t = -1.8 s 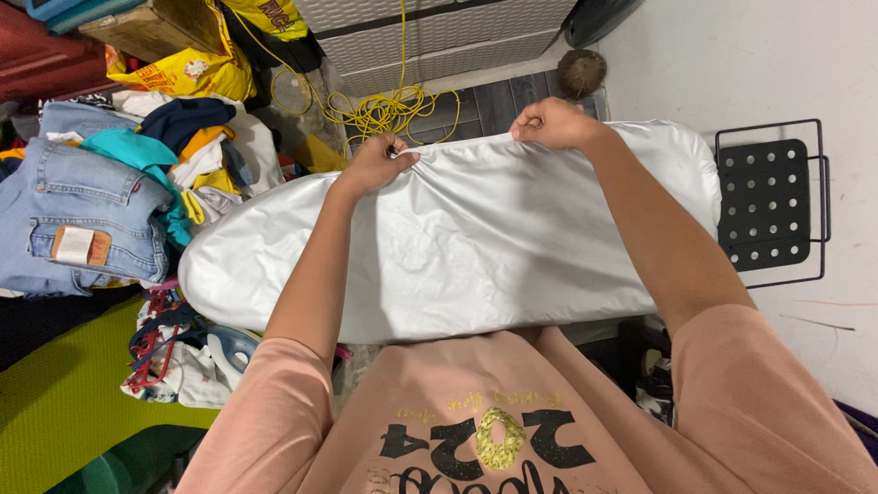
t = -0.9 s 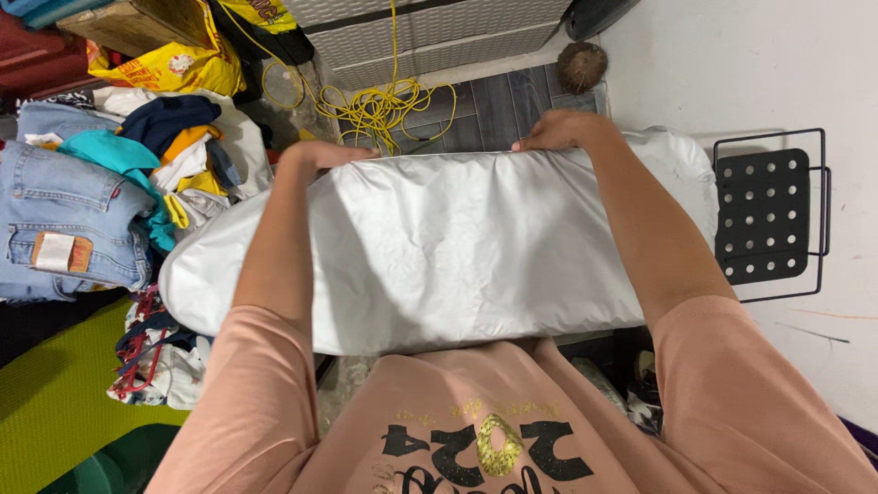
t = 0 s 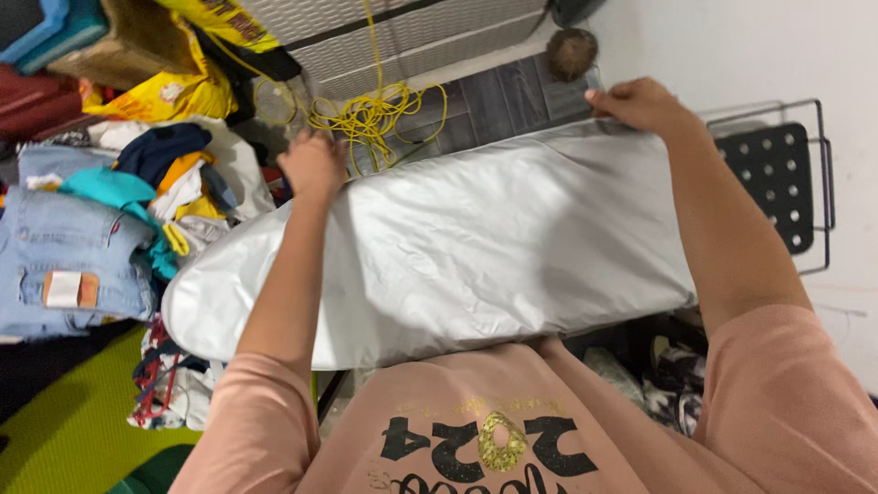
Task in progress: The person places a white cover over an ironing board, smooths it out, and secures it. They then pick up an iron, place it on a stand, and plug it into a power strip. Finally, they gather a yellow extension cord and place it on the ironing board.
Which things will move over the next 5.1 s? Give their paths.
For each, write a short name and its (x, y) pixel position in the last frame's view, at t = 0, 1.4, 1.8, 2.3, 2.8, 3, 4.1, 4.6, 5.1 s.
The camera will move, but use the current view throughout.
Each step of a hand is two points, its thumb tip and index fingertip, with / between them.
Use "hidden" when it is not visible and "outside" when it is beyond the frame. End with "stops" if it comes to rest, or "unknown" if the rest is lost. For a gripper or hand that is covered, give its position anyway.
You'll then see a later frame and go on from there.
white ironing board cover: (446, 247) (509, 275) (480, 286) (426, 284) (403, 308) (403, 308) (338, 238) (271, 249) (241, 270)
left hand: (342, 147)/(326, 140) (489, 300)/(459, 256) (428, 319)/(374, 295) (444, 328)/(416, 302) (284, 356)/(269, 349) (243, 344)/(242, 332) (224, 282)/(239, 269) (177, 309)/(181, 298) (144, 333)/(150, 317)
right hand: (585, 98)/(601, 110) (622, 216)/(646, 181) (635, 214)/(668, 175) (458, 299)/(443, 272) (324, 358)/(308, 340) (246, 357)/(228, 342) (165, 290)/(188, 278) (145, 327)/(163, 327) (125, 338)/(141, 334)

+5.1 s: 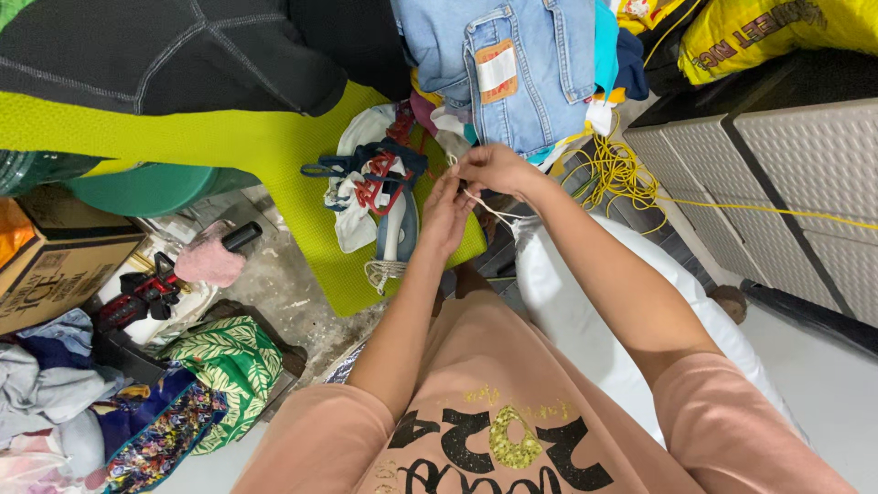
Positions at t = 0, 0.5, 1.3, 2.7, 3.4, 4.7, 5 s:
white ironing board cover: (645, 329) (629, 330) (639, 331) (684, 358) (698, 389) (672, 412) (674, 434)
left hand: (453, 175)/(461, 165) (496, 203)/(501, 194) (520, 231)/(531, 227) (504, 213)/(516, 213) (501, 186)/(499, 201) (476, 191)/(487, 202) (525, 240)/(511, 216)
right hand: (456, 170)/(458, 177) (464, 146)/(460, 144) (457, 139)/(460, 140) (509, 226)/(516, 221) (514, 238)/(530, 224) (519, 279)/(555, 238) (539, 292)/(568, 256)

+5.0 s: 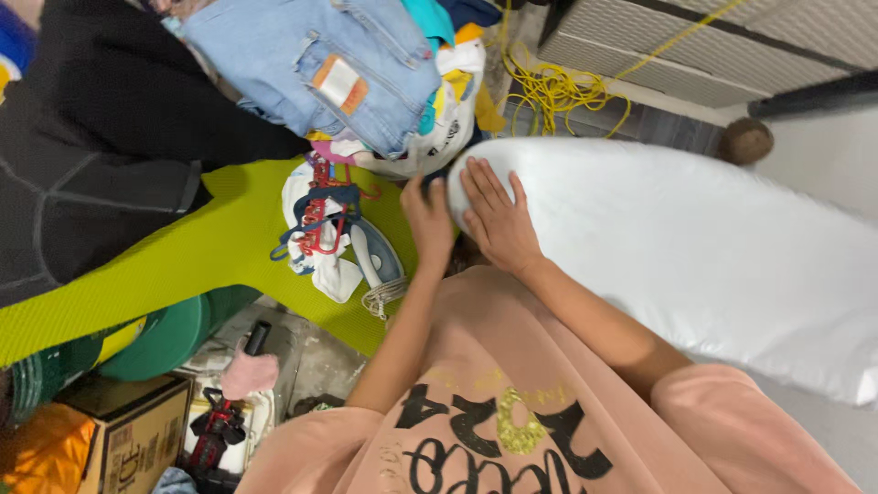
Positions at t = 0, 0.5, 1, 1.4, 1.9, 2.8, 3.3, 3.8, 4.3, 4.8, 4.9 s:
white ironing board cover: (665, 254) (769, 276) (843, 309) (821, 312) (797, 310) (738, 266) (756, 278) (718, 256) (856, 310) (831, 276) (809, 270)
left hand: (437, 183)/(418, 173) (578, 224)/(577, 176) (711, 298)/(717, 243) (816, 371)/(839, 321) (866, 388)/outside (855, 388)/outside (873, 396)/outside outside outside outside outside
right hand: (467, 216)/(465, 169) (664, 248)/(696, 217) (777, 287)/(818, 260) outside outside/(873, 389) (846, 375)/(830, 367) (859, 385)/(836, 361) (843, 366)/(815, 363) outside outside outside

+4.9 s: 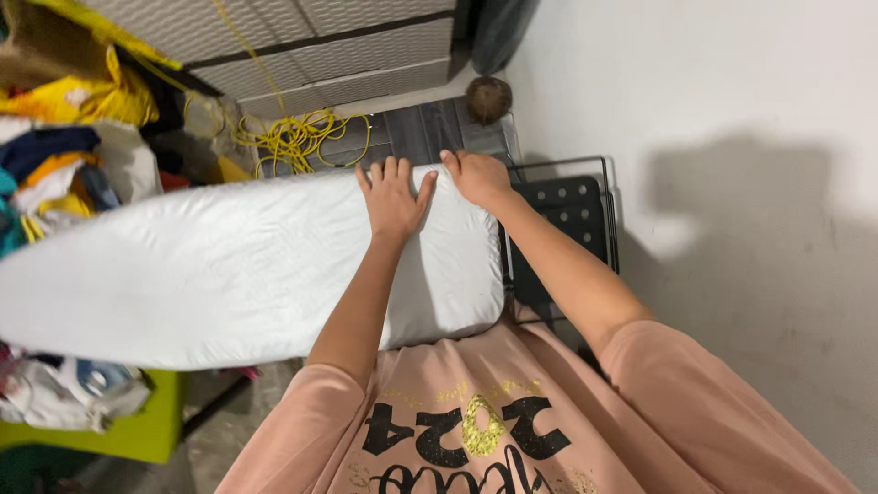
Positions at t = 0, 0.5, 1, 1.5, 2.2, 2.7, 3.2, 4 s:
white ironing board cover: (261, 272) (250, 284) (234, 297) (244, 291) (267, 294) (258, 273) stops
left hand: (435, 174)/(409, 168) (377, 265)/(339, 238) (221, 334)/(172, 338) (209, 360)/(171, 350) (304, 359)/(272, 336) (319, 354)/(271, 328) (311, 371)/(277, 345) (170, 437)/(157, 437)
right hand: (446, 154)/(460, 166) (428, 151)/(433, 152) (365, 228)/(350, 197) (290, 287)/(278, 258) (314, 365)/(285, 345) (398, 310)/(404, 273) (311, 343)/(300, 311) (131, 422)/(131, 412)

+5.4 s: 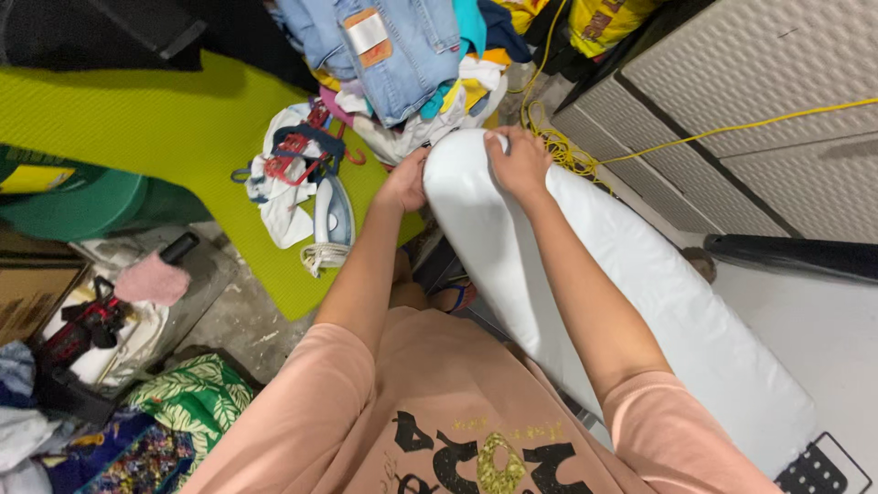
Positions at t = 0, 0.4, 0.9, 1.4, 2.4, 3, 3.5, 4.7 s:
white ironing board cover: (617, 295) (612, 306) (618, 279) (628, 283) (628, 293) (625, 281) (596, 274) (596, 274)
left hand: (431, 148)/(452, 154) (432, 177)/(434, 181) (431, 173)/(433, 179) (419, 154)/(416, 165) (425, 151)/(422, 155) (352, 156)/(364, 165) (301, 221)/(279, 212) (331, 188)/(329, 182)
right hand: (490, 135)/(498, 132) (450, 150)/(461, 144) (434, 176)/(441, 164) (431, 176)/(443, 163) (427, 164)/(435, 162) (425, 169)/(438, 160) (354, 214)/(378, 220) (412, 239)/(412, 237)

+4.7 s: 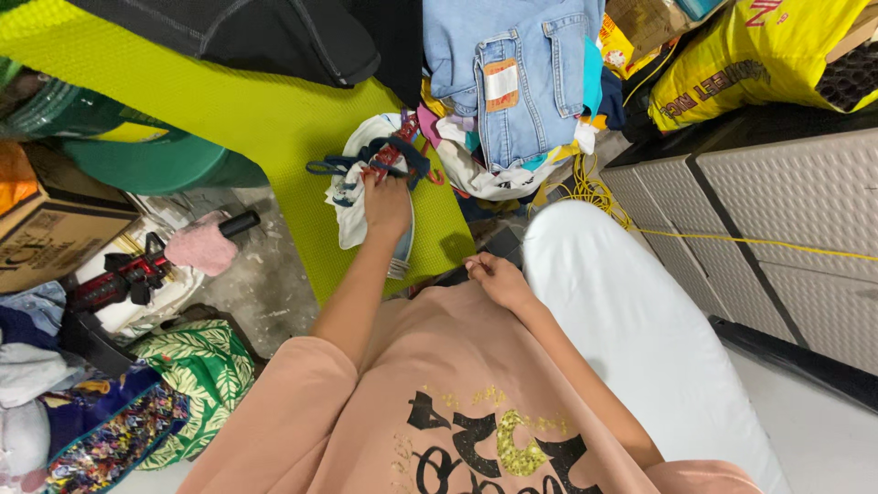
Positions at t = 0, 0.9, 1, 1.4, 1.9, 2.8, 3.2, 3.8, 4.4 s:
blue and white clothes iron: (401, 247) (401, 247) (401, 247) (401, 247) (364, 245) (361, 304) (485, 438) outside outside
left hand: (401, 192)/(400, 185) (438, 206)/(428, 184) (429, 222)/(421, 198) (382, 269)/(367, 248) (346, 293)/(334, 279) (342, 336)/(340, 313) (430, 457)/(446, 428) outside outside
right hand: (470, 265)/(467, 262) (491, 207)/(492, 189) (481, 224)/(481, 206) (439, 271)/(435, 259) (377, 282)/(378, 265) (390, 289)/(388, 293) (490, 419)/(488, 407) outside outside

